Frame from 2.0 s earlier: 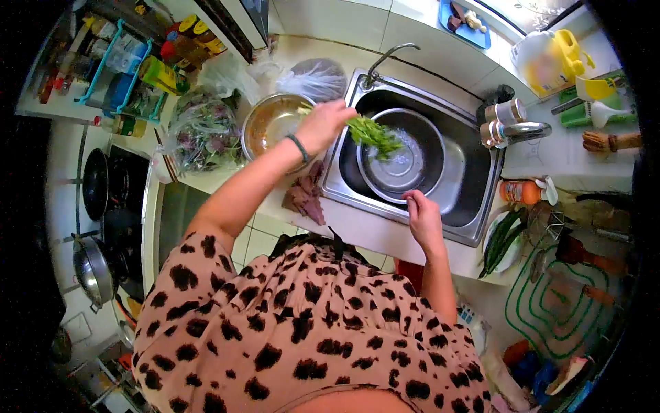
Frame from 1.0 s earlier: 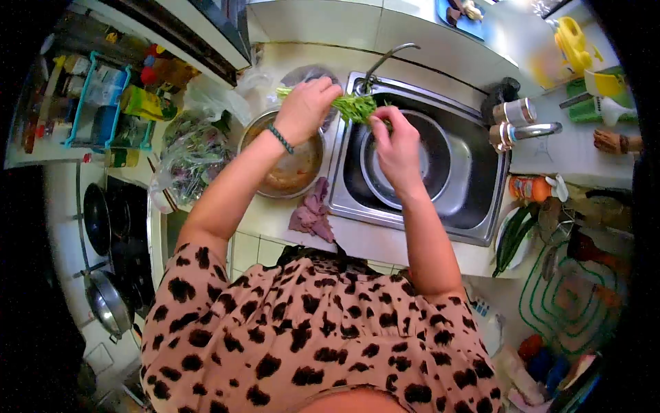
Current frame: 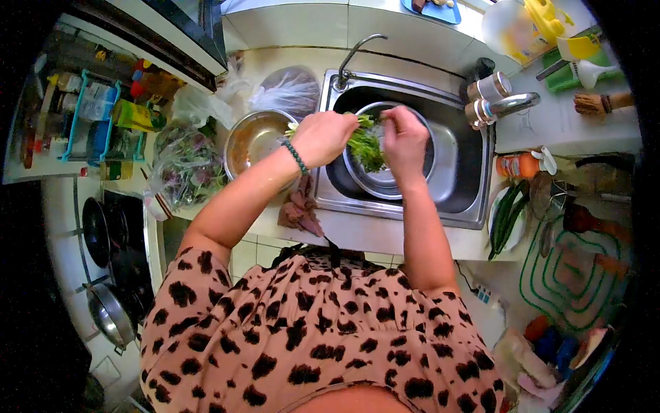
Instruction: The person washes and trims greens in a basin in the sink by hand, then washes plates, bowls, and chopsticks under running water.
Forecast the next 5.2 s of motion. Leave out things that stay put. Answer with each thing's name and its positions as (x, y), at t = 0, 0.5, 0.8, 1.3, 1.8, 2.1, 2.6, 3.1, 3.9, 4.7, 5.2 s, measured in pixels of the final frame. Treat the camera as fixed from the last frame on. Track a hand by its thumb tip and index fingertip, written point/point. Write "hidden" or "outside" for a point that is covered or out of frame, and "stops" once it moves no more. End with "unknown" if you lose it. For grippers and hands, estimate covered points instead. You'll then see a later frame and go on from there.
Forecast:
bunch of leafy greens: (356, 139) (357, 143) (353, 153) (382, 134) (499, 184) (498, 196) stops
left hand: (354, 127)/(345, 129) (358, 133)/(353, 130) (351, 133)/(343, 135) (377, 143)/(374, 147) (506, 198)/(504, 200) (513, 216)/(511, 222) (450, 192)/(443, 177) (367, 173)/(359, 158) (350, 176)/(352, 169) (343, 182)/(347, 179) (326, 199)/(329, 197)
right hand: (388, 119)/(389, 116) (378, 133)/(371, 121) (408, 133)/(405, 132) (453, 188)/(449, 194) (482, 254)/(478, 255) (487, 275)/(482, 276) (487, 247)/(481, 259) (394, 152)/(392, 150) (407, 138)/(408, 130) (408, 153)/(411, 157) (406, 144)/(405, 140)

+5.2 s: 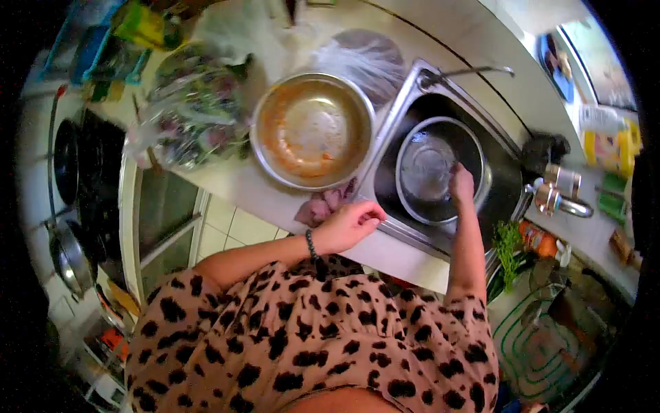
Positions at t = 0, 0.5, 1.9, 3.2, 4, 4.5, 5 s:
small stainless steel bowl: (313, 131) (313, 131) hidden (327, 139) (456, 168) (443, 176) (463, 176)
left hand: (377, 222)/(380, 220) (279, 261)/(284, 257) (207, 335)/(209, 334) (290, 185)/(293, 158) (426, 183)/(448, 151) (425, 187)/(421, 161) (441, 186)/(442, 174)
right hand: (455, 173)/(453, 167) (442, 151)/(439, 158) (167, 298)/(170, 301) (359, 231)/(361, 219) (459, 206)/(458, 202) (456, 218)/(456, 214) (473, 233)/(468, 237)

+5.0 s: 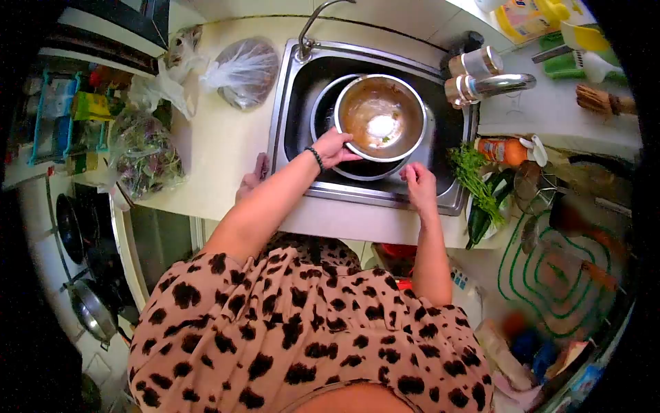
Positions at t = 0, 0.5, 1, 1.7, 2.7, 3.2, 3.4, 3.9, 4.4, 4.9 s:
small stainless steel bowl: (379, 118) (370, 117) (369, 117) (354, 124) (359, 114) (363, 116) (358, 115) (346, 123) (355, 120) (358, 115)
left hand: (354, 134)/(355, 124) (342, 137)/(345, 124) (341, 135)/(344, 119) (339, 140)/(324, 111) (338, 122)/(325, 99) (345, 129)/(347, 127) (346, 135)/(325, 107) (330, 127)/(321, 97) (331, 130)/(335, 93) (341, 125)/(322, 103)
right hand: (407, 166)/(406, 173) (420, 140)/(421, 141) (361, 167)/(364, 155) (375, 148)/(365, 140) (347, 116)/(338, 115) (369, 151)/(364, 150) (353, 160)/(344, 149) (376, 116)/(372, 116) (349, 149)/(351, 132) (350, 150)/(344, 141)

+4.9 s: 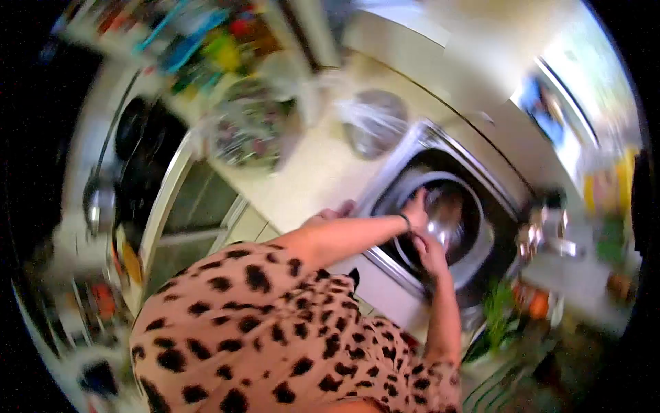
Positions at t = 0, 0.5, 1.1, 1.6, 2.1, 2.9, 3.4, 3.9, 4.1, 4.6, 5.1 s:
small stainless steel bowl: (441, 217) (427, 229) (413, 226) (442, 223) (437, 218) (469, 279) (470, 289) (475, 289) (477, 275) (445, 241) (453, 231)
white plate with pink pattern: hidden (180, 140) (211, 127) (204, 149) (206, 204) (447, 205) (443, 239) (440, 230) (433, 221) (431, 211) (444, 238)
pair of brown chopsticks: hidden (182, 132) (196, 116) (183, 159) (165, 185) (471, 213) (450, 207) (443, 187) (436, 173) (427, 160) (445, 197)
left hand: (424, 216)/(420, 188) (339, 233)/(347, 233) (206, 134)/(199, 136) (193, 163)/(191, 159) (185, 215)/(183, 206) (435, 197)/(450, 182) (423, 218)/(424, 215) (415, 205)/(416, 201) (408, 194)/(409, 190) (400, 189)/(400, 186) (422, 219)/(418, 213)
right hand: (418, 241)/(418, 231) (407, 258)/(416, 245) (401, 233)/(403, 225) (420, 251)/(424, 249) (441, 241)/(440, 245) (463, 308)/(465, 304) (464, 317)/(468, 311) (473, 317)/(475, 313) (481, 301)/(490, 297) (459, 246)/(470, 235) (454, 248)/(449, 241)

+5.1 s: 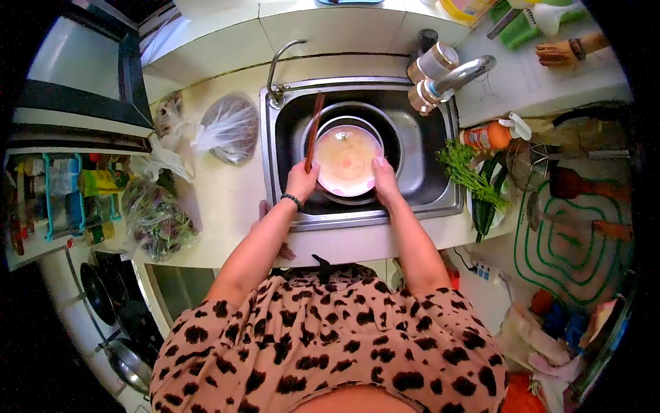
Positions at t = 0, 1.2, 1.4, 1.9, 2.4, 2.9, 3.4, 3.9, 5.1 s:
white plate with pink pattern: (346, 161) (343, 166) (344, 163) (345, 157) (351, 157) (342, 150) (348, 153) (339, 144) (347, 149)
left hand: (320, 163)/(316, 162) (312, 153)/(327, 150) (313, 151)/(327, 149) (313, 145)/(326, 144) (321, 146)/(332, 139) (310, 140)/(327, 138) (313, 143)/(329, 140) (338, 170)/(335, 154) (330, 152)/(327, 144)
right hand: (373, 157)/(366, 155) (452, 98)/(453, 104) outside outside outside (335, 199)/(328, 176) (335, 180)/(330, 154) (355, 156)/(360, 151) (334, 164)/(338, 143)

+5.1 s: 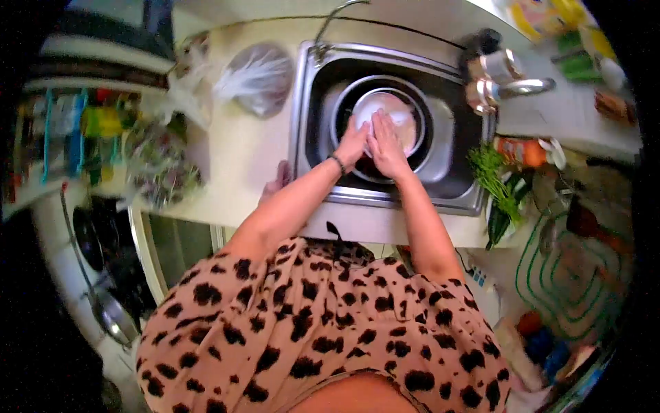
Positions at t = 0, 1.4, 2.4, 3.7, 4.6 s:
white plate with pink pattern: (385, 125) (390, 120) (415, 111) (425, 119) (407, 122)
left hand: (366, 123)/(364, 115) (364, 110)/(367, 104) (391, 101)/(393, 95) (400, 99)/(401, 94) (383, 111)/(388, 112)
right hand: (370, 137)/(377, 116) (488, 92)/(479, 86) (484, 91)/(470, 87) (451, 128)/(451, 128) (383, 138)/(396, 114)

